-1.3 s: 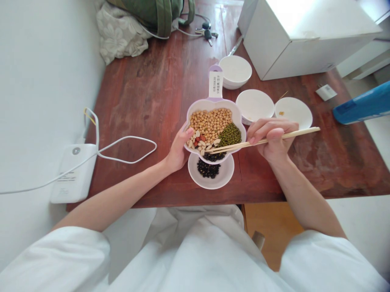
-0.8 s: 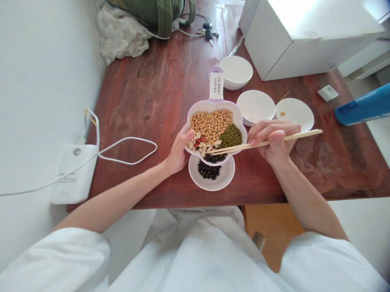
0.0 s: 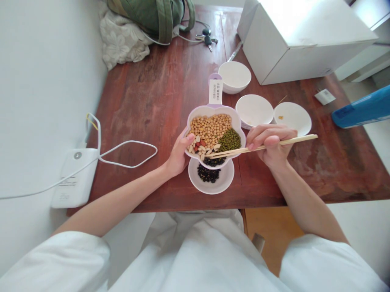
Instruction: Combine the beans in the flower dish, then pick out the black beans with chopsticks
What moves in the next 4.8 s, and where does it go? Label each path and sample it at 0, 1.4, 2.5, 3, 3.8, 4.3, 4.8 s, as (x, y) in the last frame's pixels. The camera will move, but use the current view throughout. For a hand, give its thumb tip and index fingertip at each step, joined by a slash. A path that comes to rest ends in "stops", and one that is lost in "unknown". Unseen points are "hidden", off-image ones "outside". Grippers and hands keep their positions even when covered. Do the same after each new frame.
right hand: (270, 141)/(250, 151) (269, 149)/(249, 150) (274, 145)/(251, 150) (282, 143)/(252, 152) (287, 142)/(254, 151) (285, 138)/(256, 149) (289, 143)/(256, 154)

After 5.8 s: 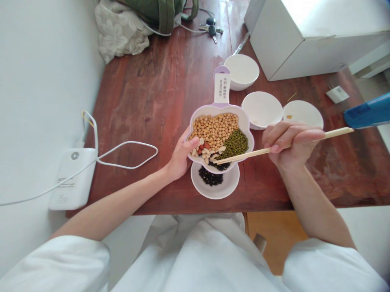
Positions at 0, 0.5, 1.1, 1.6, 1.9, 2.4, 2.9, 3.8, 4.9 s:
pair of wooden chopsticks: (283, 147) (282, 148) (291, 150) (294, 150) (298, 149) (296, 150) (297, 149) (293, 150) (287, 149)
right hand: (315, 132)/(274, 155) (316, 132)/(274, 155) (346, 131)/(280, 155) (337, 143)/(275, 158) (360, 139)/(283, 158) (349, 139)/(278, 159) (348, 136)/(278, 159) (323, 148)/(271, 158) (310, 147)/(269, 158)

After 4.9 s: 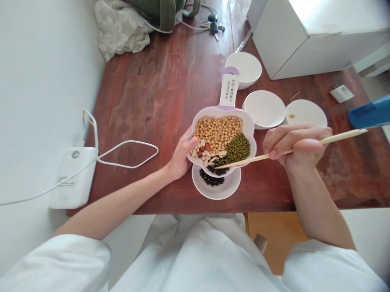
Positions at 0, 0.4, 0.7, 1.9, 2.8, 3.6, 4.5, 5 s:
pair of wooden chopsticks: (290, 150) (291, 151) (292, 151) (288, 154) (289, 153) (291, 151) (312, 136) (311, 139)
left hand: (197, 137)/(211, 122) (196, 137)/(209, 129) (195, 138)/(209, 131) (196, 137)/(209, 125) (196, 137)/(208, 122) (198, 137)/(210, 123) (196, 138)/(209, 124) (197, 136)/(211, 128)
right hand: (315, 148)/(271, 159) (311, 153)/(267, 158) (318, 151)/(268, 158) (321, 152)/(268, 161) (329, 148)/(276, 159) (328, 149)/(275, 160) (285, 160)/(265, 162) (276, 165)/(266, 161)

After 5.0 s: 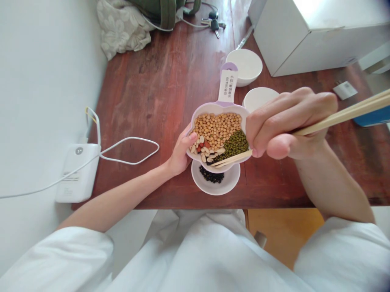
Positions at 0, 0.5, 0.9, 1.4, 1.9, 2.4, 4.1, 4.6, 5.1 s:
pair of wooden chopsticks: (305, 131) (307, 130) (306, 131) (295, 130) (307, 133) (283, 150) (327, 136) (323, 144) (286, 143)
left hand: (196, 133)/(210, 124) (196, 131)/(210, 122) (196, 132)/(209, 122) (196, 131)/(210, 119) (195, 131)/(209, 120) (195, 132)/(208, 120) (192, 130)/(205, 115) (194, 130)/(205, 116) (193, 131)/(205, 119)
right hand: (269, 157)/(262, 155) (298, 142)/(262, 153) (296, 141)/(261, 153) (280, 139)/(253, 150) (354, 113)/(278, 142) (321, 149)/(267, 159) outside/(334, 143) outside/(314, 151) (323, 121)/(275, 155)

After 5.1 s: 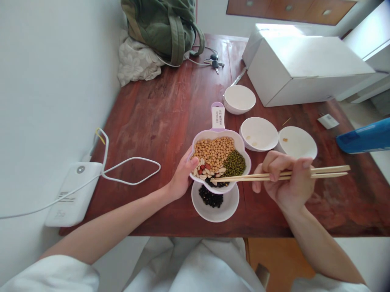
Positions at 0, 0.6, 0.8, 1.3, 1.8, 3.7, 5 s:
flower-shaped dish of beans: (219, 161) (220, 159) (221, 158) (219, 158) (210, 155) (195, 154) hidden
pair of wooden chopsticks: (282, 175) (295, 162) (319, 149) (341, 141) (328, 211) hidden (279, 199)
white bowl with orange speck: (297, 144) (297, 144) (297, 144) (297, 144) (297, 144) (297, 144) (238, 179)
pale peanut: (214, 181) (232, 171) (254, 151) (254, 136) stops
left hand: (197, 156)/(208, 144) (198, 155)/(207, 141) (197, 155)/(208, 141) (193, 151)/(208, 141) (173, 147)/(202, 135) (151, 148)/(178, 134) unknown
right hand: (312, 159)/(274, 185) (336, 137)/(302, 167) (377, 130)/(329, 155) outside/(338, 141) (306, 209)/(290, 194) unknown

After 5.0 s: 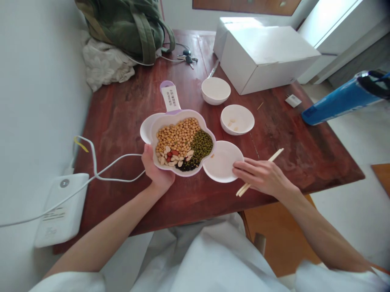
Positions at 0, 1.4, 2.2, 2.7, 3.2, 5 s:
flower-shaped dish of beans: hidden (179, 130) (202, 135) (202, 142) (200, 141) (203, 141)
pair of wooden chopsticks: (260, 172) (217, 121) (224, 108) (220, 114) (218, 115) (250, 116)
white bowl with orange speck: (223, 161) (194, 169) stops
right hand: (240, 172)/(235, 173) (202, 118)/(197, 112) (203, 106)/(193, 108) (204, 115)/(205, 125) (203, 113)/(203, 123) (301, 79)/(251, 121)

